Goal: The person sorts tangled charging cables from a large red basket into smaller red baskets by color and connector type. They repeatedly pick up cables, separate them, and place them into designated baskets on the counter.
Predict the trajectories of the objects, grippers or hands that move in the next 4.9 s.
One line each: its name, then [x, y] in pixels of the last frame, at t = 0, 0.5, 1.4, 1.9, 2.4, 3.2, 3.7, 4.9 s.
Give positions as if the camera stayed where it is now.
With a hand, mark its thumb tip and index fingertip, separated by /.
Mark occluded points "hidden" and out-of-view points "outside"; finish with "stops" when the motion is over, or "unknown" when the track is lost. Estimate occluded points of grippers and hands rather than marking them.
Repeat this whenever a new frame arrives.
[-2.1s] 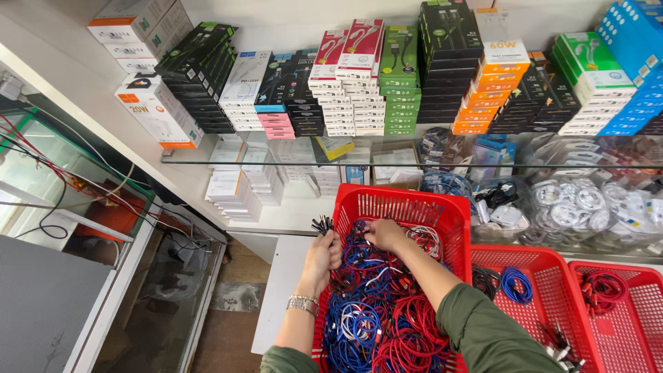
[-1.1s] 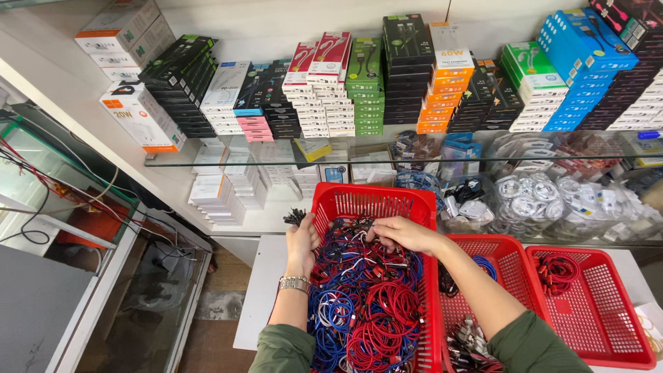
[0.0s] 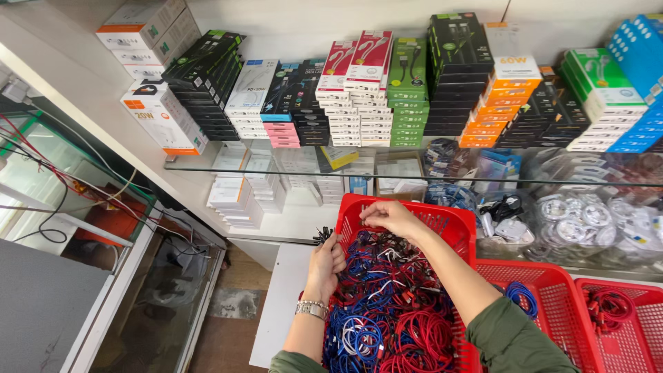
bundle of short black cables: [326, 240] [327, 230] [322, 230] [312, 232] [378, 242] [367, 229] [331, 244] [327, 249]
left hand: [333, 233]/[342, 239] [334, 217]/[341, 226] [326, 225]/[340, 232] [317, 224]/[330, 235] [383, 240]/[391, 256] [378, 241]/[387, 250] [338, 246]/[336, 258] [342, 246]/[333, 262]
right hand: [367, 220]/[364, 218] [421, 262]/[408, 269] [458, 338]/[451, 344] [441, 304]/[430, 304] [393, 252]/[391, 240] [359, 233]/[356, 222] [385, 239]/[380, 235] [379, 241]/[372, 230]

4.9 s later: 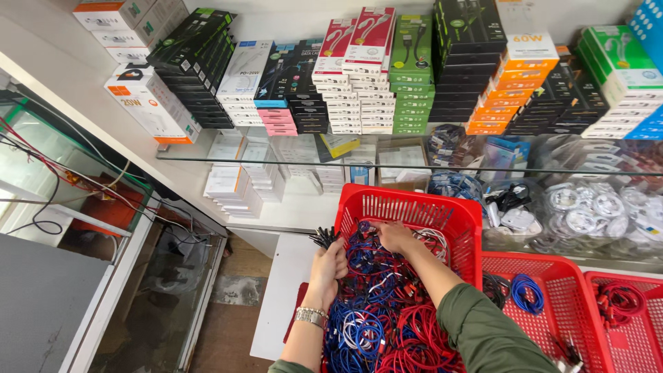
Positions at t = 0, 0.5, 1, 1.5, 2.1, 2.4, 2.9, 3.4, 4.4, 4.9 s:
bundle of short black cables: [326, 242] [323, 235] [343, 232] [351, 233] [340, 225] [317, 226] [280, 243] [365, 236] [332, 226] [309, 233]
left hand: [341, 239]/[332, 256] [335, 227]/[328, 245] [362, 220]/[355, 235] [360, 223]/[368, 231] [348, 217]/[359, 228] [321, 216]/[334, 226] [281, 228]/[294, 234] [376, 233]/[383, 255] [340, 224]/[348, 236] [317, 229]/[325, 239]
right hand: [380, 231]/[372, 221] [374, 197]/[369, 194] [395, 254]/[390, 242] [399, 279]/[397, 278] [416, 332]/[419, 334] [416, 303]/[414, 312] [456, 256]/[443, 249] [385, 240]/[380, 232] [436, 254]/[442, 256] [380, 273]/[385, 263]

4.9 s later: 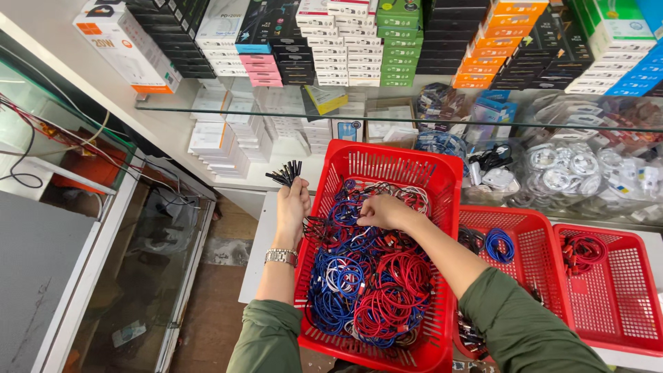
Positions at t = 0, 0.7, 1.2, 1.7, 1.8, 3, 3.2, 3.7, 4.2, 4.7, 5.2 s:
bundle of short black cables: [290, 182] [289, 180] [290, 180] [296, 180] [296, 182] [324, 185] [324, 185] [395, 189] [451, 251] [468, 279] [512, 294]
left hand: [299, 178]/[307, 188] [297, 177]/[305, 185] [298, 177]/[306, 186] [304, 178]/[310, 187] [304, 181]/[311, 190] [331, 183]/[337, 194] [332, 183]/[338, 192] [399, 199]/[403, 210] [450, 227]/[462, 243] [472, 257]/[478, 272] [523, 275]/[528, 292]
right hand: [360, 222]/[364, 214] [367, 211]/[368, 199] [372, 197]/[376, 209] [362, 199]/[356, 199] [353, 198]/[348, 192] [391, 164]/[391, 163] [394, 167]/[397, 165] [389, 199]/[388, 173] [441, 219]/[449, 223] [473, 249]/[478, 252] [518, 256]/[513, 266]

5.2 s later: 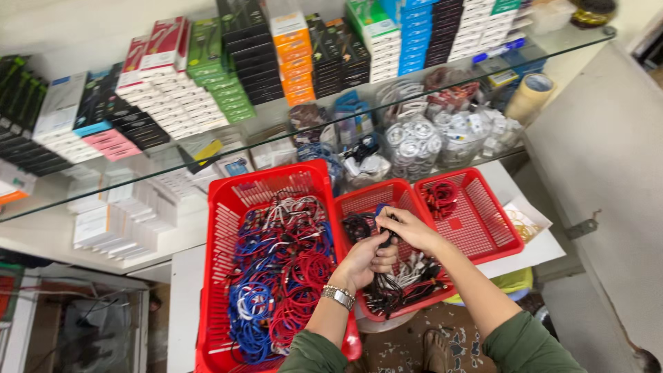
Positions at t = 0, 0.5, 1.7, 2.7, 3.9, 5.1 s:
bundle of short black cables: [384, 249] [477, 208] [505, 207] [495, 192] [396, 205] [388, 222]
yellow rubber band: hidden hidden [505, 225] [506, 179] [410, 216] [397, 221]
left hand: [386, 231]/[392, 242] [465, 192]/[472, 201] [492, 198]/[499, 205] [486, 182]/[480, 192] [392, 199]/[390, 202] [384, 223]/[386, 228]
right hand: [378, 218]/[381, 227] [513, 195]/[514, 196] [512, 222]/[512, 221] [519, 172]/[517, 161] [426, 225]/[433, 222] [415, 225]/[414, 213]

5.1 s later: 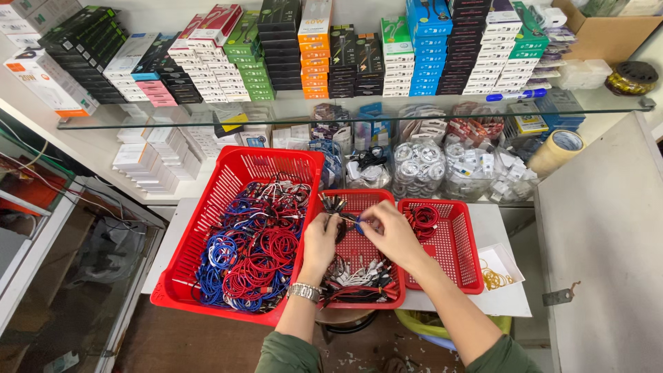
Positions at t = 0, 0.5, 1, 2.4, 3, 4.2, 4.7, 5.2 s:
bundle of short black cables: [333, 212] [359, 213] [366, 244] [338, 262] stops
left hand: [336, 215]/[338, 222] [360, 221]/[353, 219] [365, 252]/[362, 243] [279, 237]/[282, 230] [234, 210]/[247, 216] [244, 194]/[258, 190] [244, 218]/[254, 203] [236, 202]/[250, 205]
right hand: [361, 225]/[366, 215] [373, 216]/[367, 194] [369, 243]/[371, 234] [311, 232]/[312, 228] [262, 197]/[269, 202] [250, 208]/[253, 209] [262, 196]/[263, 205] [248, 202]/[250, 209]

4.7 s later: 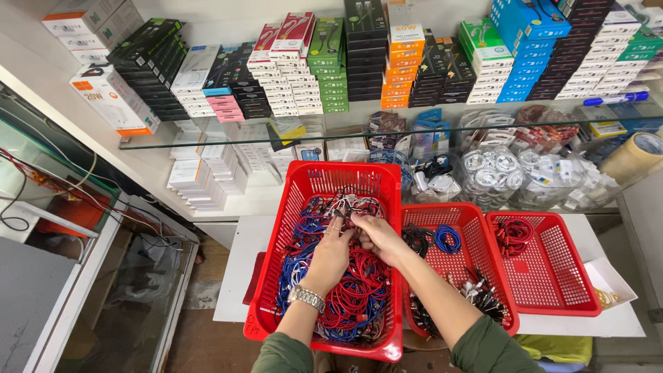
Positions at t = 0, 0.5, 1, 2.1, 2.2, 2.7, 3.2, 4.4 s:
small bunch of dark grey cables: [344, 216] [337, 224] [300, 235] [290, 230] [290, 231] [300, 230] [311, 205] [281, 223]
left hand: [344, 243]/[352, 226] [329, 224]/[341, 226] [292, 221]/[308, 226] [290, 223]/[299, 225] [291, 223]/[301, 225] [298, 219]/[311, 223] [308, 195]/[324, 191] [288, 217]/[295, 221]
right hand: [355, 217]/[355, 227] [342, 224]/[341, 231] [309, 241]/[310, 239] [341, 160]/[344, 164] [343, 153]/[345, 159] [342, 176]/[341, 181] [320, 199]/[321, 206] [330, 229]/[327, 219]

